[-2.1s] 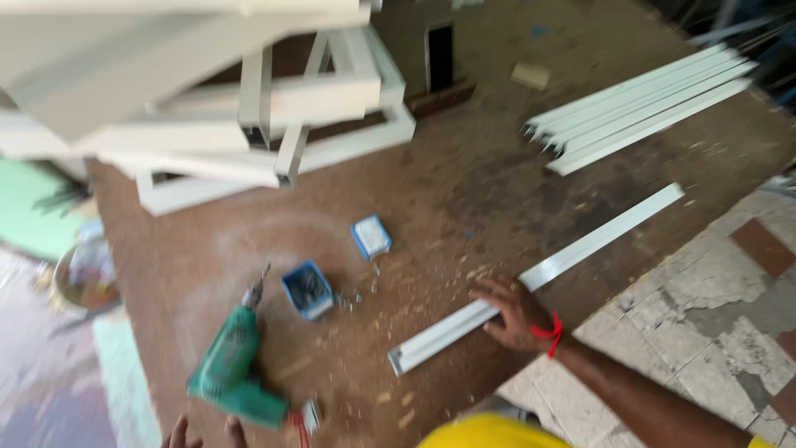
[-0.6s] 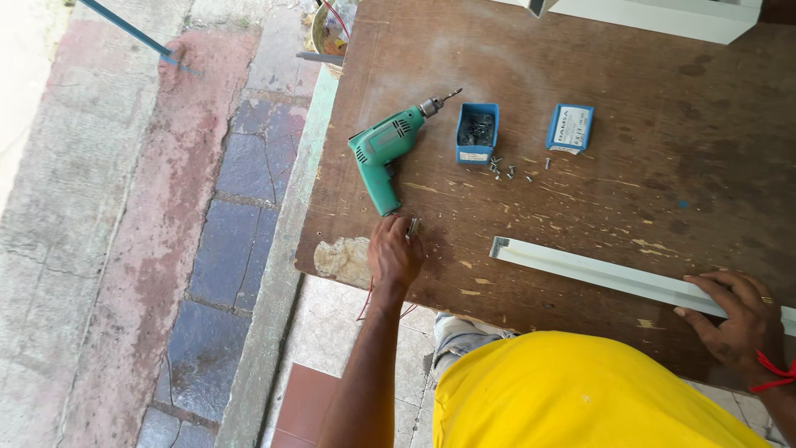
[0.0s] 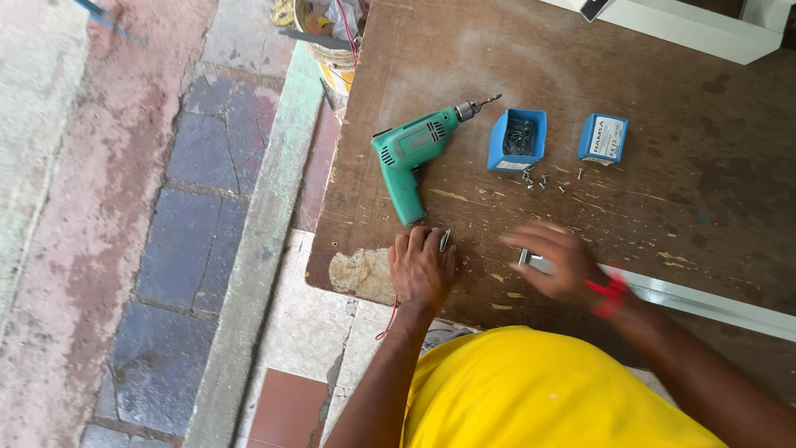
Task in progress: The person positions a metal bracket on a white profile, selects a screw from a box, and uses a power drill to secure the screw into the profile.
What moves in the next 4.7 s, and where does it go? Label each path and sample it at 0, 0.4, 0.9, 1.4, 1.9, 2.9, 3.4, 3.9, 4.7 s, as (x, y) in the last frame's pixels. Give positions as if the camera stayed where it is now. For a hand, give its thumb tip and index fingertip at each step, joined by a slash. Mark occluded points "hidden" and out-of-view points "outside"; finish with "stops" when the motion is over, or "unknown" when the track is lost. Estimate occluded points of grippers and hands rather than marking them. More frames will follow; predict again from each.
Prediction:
white aluminium profile: (696, 302) (696, 302) (696, 302) (696, 302) (723, 300) (706, 307) (710, 302) (716, 298) (754, 325)
left hand: (451, 250)/(440, 230) (446, 255)/(424, 222) (445, 257)/(443, 232) (444, 252)/(440, 239) (443, 295)/(442, 288) (522, 287)/(512, 246) (510, 284)/(505, 246) (506, 271)/(504, 246) (515, 284)/(533, 273)
right hand: (520, 268)/(511, 239) (462, 239)/(447, 231) (460, 235)/(455, 230) (462, 234)/(445, 229) (599, 283)/(596, 269) (601, 303)/(611, 270) (589, 303)/(599, 268) (595, 296)/(614, 268) outside/(789, 285)

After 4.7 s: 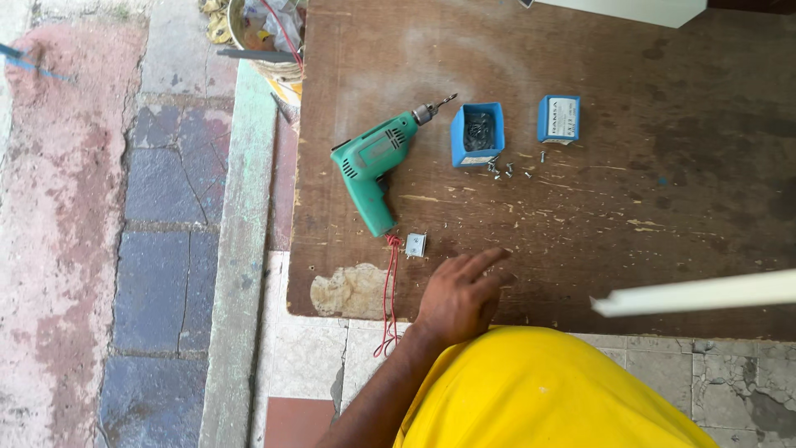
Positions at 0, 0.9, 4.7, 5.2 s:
white aluminium profile: (721, 292) (666, 277) hidden hidden
bunch of small metal brackets: hidden hidden (758, 23) (701, 99)
left hand: (493, 293)/(509, 280) (476, 255)/(463, 229) (582, 202)/(584, 158) (571, 251)/(571, 208)
right hand: (755, 249)/(747, 249) (698, 302)/(690, 264) outside (767, 71)/(766, 55)

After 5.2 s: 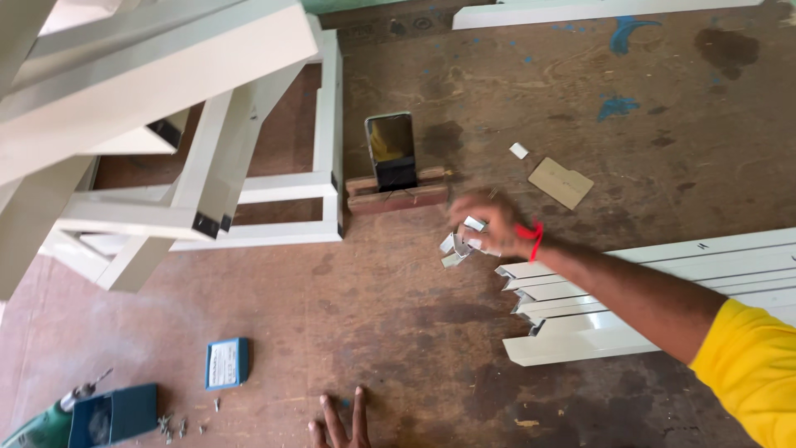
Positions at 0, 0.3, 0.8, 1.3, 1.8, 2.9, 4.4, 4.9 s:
bunch of small metal brackets: (463, 241) (477, 244) (457, 240) (371, 325) (239, 363) (173, 396) stops
small metal bracket: hidden hidden hidden hidden hidden (208, 431) outside outside
left hand: (358, 427)/(353, 378) outside/(354, 393) outside/(349, 388) outside/(365, 397) outside outside outside outside
right hand: (465, 227)/(460, 213) (480, 180)/(484, 164) (474, 268)/(452, 217) (384, 349)/(358, 306) (256, 377)/(240, 329) (210, 439)/(213, 436) outside outside

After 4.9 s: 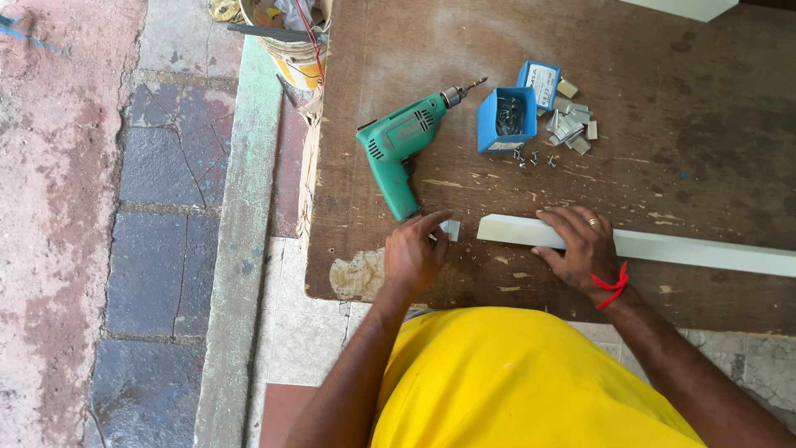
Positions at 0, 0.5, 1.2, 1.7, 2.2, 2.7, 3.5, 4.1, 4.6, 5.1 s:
white aluminium profile: (665, 249) (665, 246) (652, 265) (686, 268) (737, 291) (738, 236) (741, 255) (718, 262) (694, 270) (667, 274)
left hand: (448, 240)/(446, 218) (438, 243)/(451, 216) (439, 242)/(451, 216) (501, 234)/(491, 234) (527, 242)/(530, 242) (625, 244)/(646, 213) (599, 249)/(627, 240) (552, 235)/(553, 224) (453, 245)/(456, 207) (459, 249)/(463, 220)
right hand: (533, 251)/(539, 212) (535, 251)/(528, 223) (517, 260)/(508, 234) (552, 263)/(551, 240) (620, 289)/(624, 272) (755, 200)/(716, 209) (722, 215)/(689, 224) (687, 229)/(657, 242) (555, 273)/(546, 232) (524, 270)/(526, 233)

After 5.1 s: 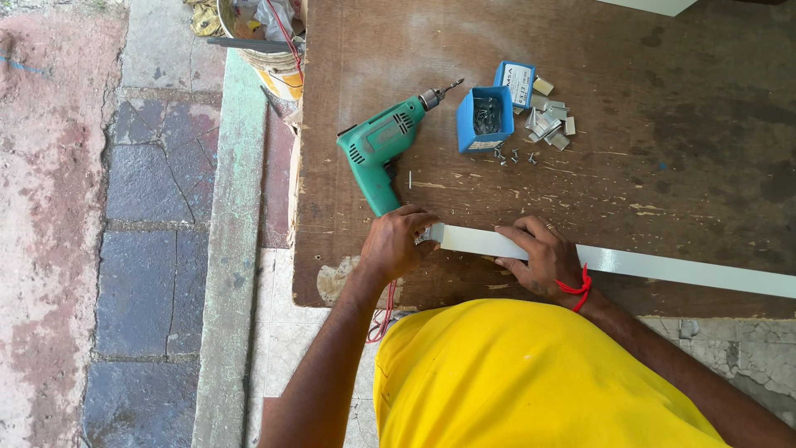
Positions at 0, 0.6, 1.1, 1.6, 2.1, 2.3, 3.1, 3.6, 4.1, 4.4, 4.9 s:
white aluminium profile: (641, 265) (637, 264) (630, 263) (626, 263) (624, 263) (624, 264) (622, 262) (623, 263) (622, 265) (625, 266) (654, 262)
green power drill: (379, 138) (379, 138) (379, 138) (379, 138) (379, 138) (379, 138) (379, 138) (379, 138) (379, 138) (379, 138) (404, 133)
left hand: (435, 246)/(438, 218) (433, 249)/(436, 220) (430, 247)/(432, 219) (428, 245)/(431, 220) (426, 247)/(431, 219) (427, 252)/(430, 214) (429, 250)/(432, 217) (432, 238)/(427, 222) (431, 234)/(423, 230) (433, 236)/(423, 229) (400, 159)/(398, 99)
right hand: (499, 265)/(499, 228) (495, 264)/(496, 228) (490, 262)/(488, 226) (488, 260)/(486, 225) (484, 261)/(484, 226) (484, 262)/(483, 226) (484, 261)/(484, 226) (485, 261)/(484, 224) (486, 261)/(484, 226) (478, 261)/(476, 224) (531, 243)/(537, 220)

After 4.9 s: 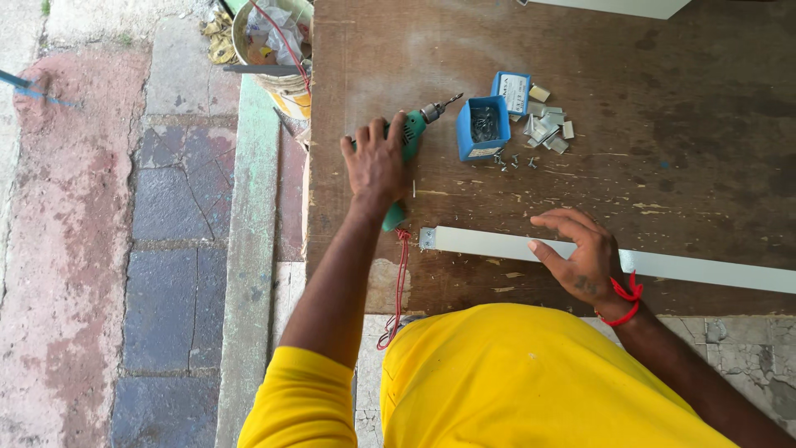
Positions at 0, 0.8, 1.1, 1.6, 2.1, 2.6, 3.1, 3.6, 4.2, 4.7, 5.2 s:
white aluminium profile: (641, 263) (641, 263) (641, 263) (641, 263) (641, 263) (641, 263) (641, 263) (641, 263) (528, 251) (498, 251) (494, 251)
green power drill: (400, 143) (458, 213) (715, 255) outside (721, 252) (614, 257) (610, 257) (625, 250) (591, 260) (542, 250) (531, 246)
small screw: hidden hidden hidden hidden (509, 174) (466, 208) (460, 209) (469, 191) (456, 224) (441, 228) (438, 226)
left hand: (402, 169)/(397, 113) (488, 268)/(479, 154) (539, 182)/(554, 158) (514, 175)/(508, 175) (512, 178)/(513, 184) (453, 203)/(465, 202) (447, 206)/(458, 204) (464, 230)/(452, 201) (451, 256)/(449, 221) stops
right hand: (530, 244)/(535, 221) (539, 237)/(462, 206) (767, 290)/(676, 242) outside/(782, 302) (745, 288)/(740, 222) (626, 293)/(629, 233) (620, 293)/(624, 233) (636, 285)/(644, 224) (608, 300)/(608, 232) (558, 290)/(547, 221) (549, 288)/(532, 217)

